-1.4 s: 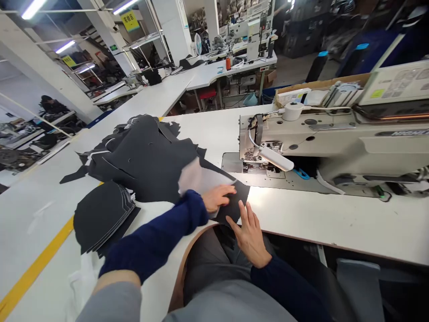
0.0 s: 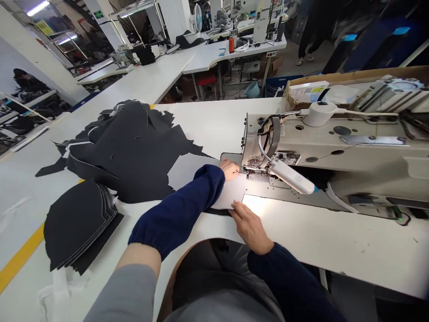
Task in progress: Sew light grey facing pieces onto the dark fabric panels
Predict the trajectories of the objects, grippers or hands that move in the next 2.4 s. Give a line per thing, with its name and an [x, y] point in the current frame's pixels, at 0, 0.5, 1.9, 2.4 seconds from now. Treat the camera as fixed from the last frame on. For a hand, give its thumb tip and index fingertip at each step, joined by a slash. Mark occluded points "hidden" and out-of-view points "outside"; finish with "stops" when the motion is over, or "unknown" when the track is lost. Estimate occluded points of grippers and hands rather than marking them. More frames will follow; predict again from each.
light grey facing piece: [204, 179] [208, 176] [211, 173] [211, 168]
left hand: [238, 173]/[237, 174] [239, 168]/[239, 170] [234, 195]/[241, 189] [234, 190]/[236, 191]
right hand: [240, 214]/[229, 212] [245, 210]/[233, 207] [218, 217]/[223, 202] [222, 205]/[226, 194]

